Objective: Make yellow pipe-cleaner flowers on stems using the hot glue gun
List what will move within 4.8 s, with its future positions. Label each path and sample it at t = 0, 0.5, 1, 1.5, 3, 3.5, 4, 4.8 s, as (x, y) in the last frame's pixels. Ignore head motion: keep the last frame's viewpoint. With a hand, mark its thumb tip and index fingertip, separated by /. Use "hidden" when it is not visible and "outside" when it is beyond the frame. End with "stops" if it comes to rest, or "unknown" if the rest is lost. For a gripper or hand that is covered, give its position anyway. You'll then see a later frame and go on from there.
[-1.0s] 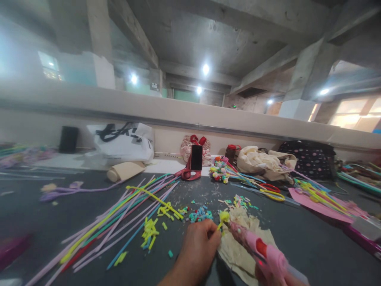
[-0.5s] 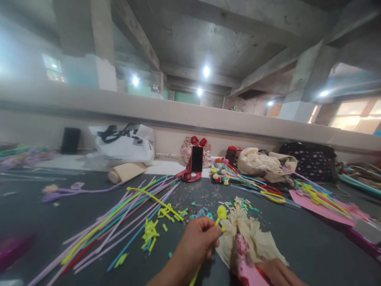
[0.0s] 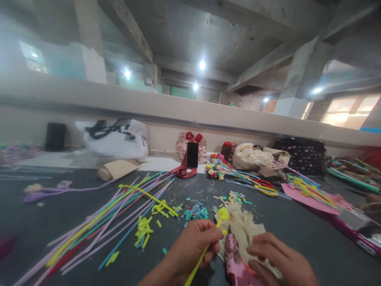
yellow pipe-cleaner flower on stem: (221, 219) (226, 227) (223, 219) (229, 231) (230, 244) (230, 243) (228, 232) (236, 228)
left hand: (224, 231)/(219, 240) (229, 238)/(223, 251) (223, 228)/(227, 245) (230, 244)/(224, 263) (221, 253)/(220, 276) (218, 250)/(218, 270) (223, 242)/(218, 264) (234, 240)/(225, 265)
right hand: (252, 263)/(247, 254) (234, 246)/(234, 251) (241, 241)/(240, 252) (249, 236)/(249, 245) (232, 231)/(236, 243) (231, 230)/(236, 240) (242, 222)/(233, 223) (233, 243)/(226, 225)

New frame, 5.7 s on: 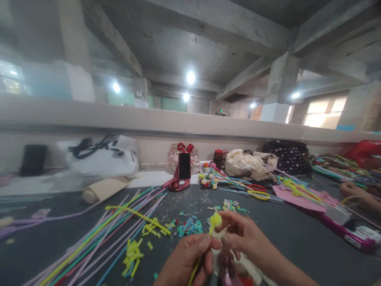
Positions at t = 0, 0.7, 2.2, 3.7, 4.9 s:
yellow pipe-cleaner flower on stem: (214, 224) (204, 208) (194, 228) (198, 209) (193, 210)
left hand: (212, 234)/(219, 251) (198, 218)/(199, 237) (198, 239)/(197, 210) (201, 227)/(199, 233) (195, 222)/(198, 226)
right hand: (221, 242)/(215, 222) (202, 214)/(202, 225) (197, 235)/(197, 251) (193, 217)/(198, 227) (218, 227)/(219, 239)

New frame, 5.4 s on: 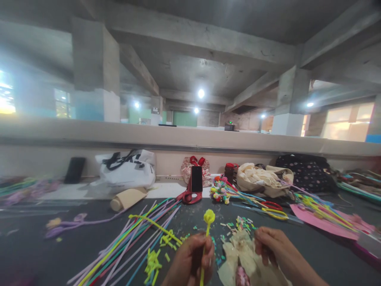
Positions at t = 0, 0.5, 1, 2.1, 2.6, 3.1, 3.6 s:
yellow pipe-cleaner flower on stem: (208, 224) (210, 225) (214, 227) outside outside outside (218, 275)
left hand: (207, 238)/(205, 253) (209, 239)/(209, 252) (214, 237)/(219, 253) outside outside outside (217, 282)/outside
right hand: (253, 230)/(259, 254) (218, 262)/(210, 239) (251, 227)/(264, 241) outside/(217, 270) outside outside (236, 259)/(229, 259)

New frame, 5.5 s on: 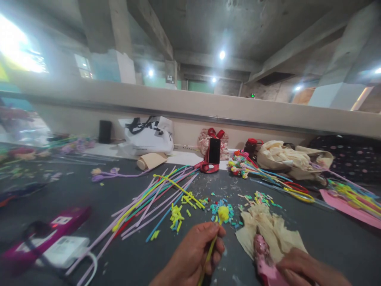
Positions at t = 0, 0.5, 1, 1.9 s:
yellow pipe-cleaner flower on stem: (221, 219) (221, 220) (224, 224) (257, 227)
pink hot glue gun: hidden (273, 277) (293, 264) (345, 275)
crumpled beige tissue: (268, 233) (268, 233) (282, 238) (291, 244)
left hand: (220, 225)/(223, 234) (221, 227)/(223, 235) (224, 230)/(225, 239) (258, 236)/(260, 242)

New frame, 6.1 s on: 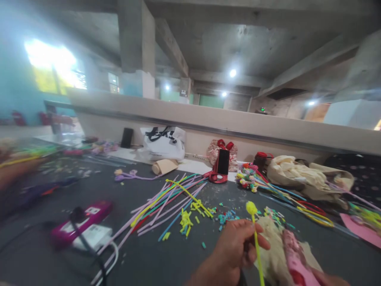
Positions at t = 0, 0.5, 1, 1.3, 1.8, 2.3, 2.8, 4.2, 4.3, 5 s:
yellow pipe-cleaner flower on stem: (253, 216) (247, 239) (237, 231) (231, 227) (217, 214) (225, 217) (243, 210) (249, 221) (250, 222) (255, 232)
short yellow pipe-cleaner piece: hidden hidden hidden hidden hidden (246, 224) (261, 222) (256, 235) (257, 237) (263, 223)
left hand: (256, 225)/(263, 232) (247, 259)/(257, 273) (241, 266)/(244, 261) (236, 257)/(238, 259) (225, 225)/(227, 239) (232, 226)/(232, 243) (250, 220)/(250, 231) (257, 234)/(253, 249) (258, 235)/(255, 251) (263, 247)/(257, 264)

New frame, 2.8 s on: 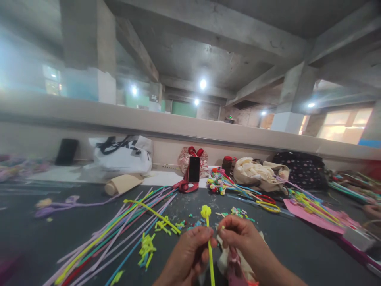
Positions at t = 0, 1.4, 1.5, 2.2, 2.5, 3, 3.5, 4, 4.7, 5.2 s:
yellow pipe-cleaner flower on stem: (207, 219) (213, 229) (214, 230) (218, 239) (220, 241) (220, 244) stops
short yellow pipe-cleaner piece: (222, 228) (219, 242) (220, 244) (224, 228) (222, 231) (221, 233) (221, 231) (222, 228) (218, 234) (218, 231)
left hand: (213, 229)/(213, 240) (219, 241)/(217, 259) (220, 242)/(218, 260) (225, 253)/(220, 274) (226, 255)/(221, 276) (225, 256)/(221, 275) (225, 257)/(221, 272) stops
right hand: (218, 231)/(219, 235) (220, 238)/(219, 246) (221, 239)/(219, 246) (228, 232)/(233, 240) (223, 236)/(228, 242) (221, 235)/(225, 241) (222, 235)/(227, 241) (224, 228)/(230, 236) (219, 235)/(224, 241) (221, 237)/(225, 242)

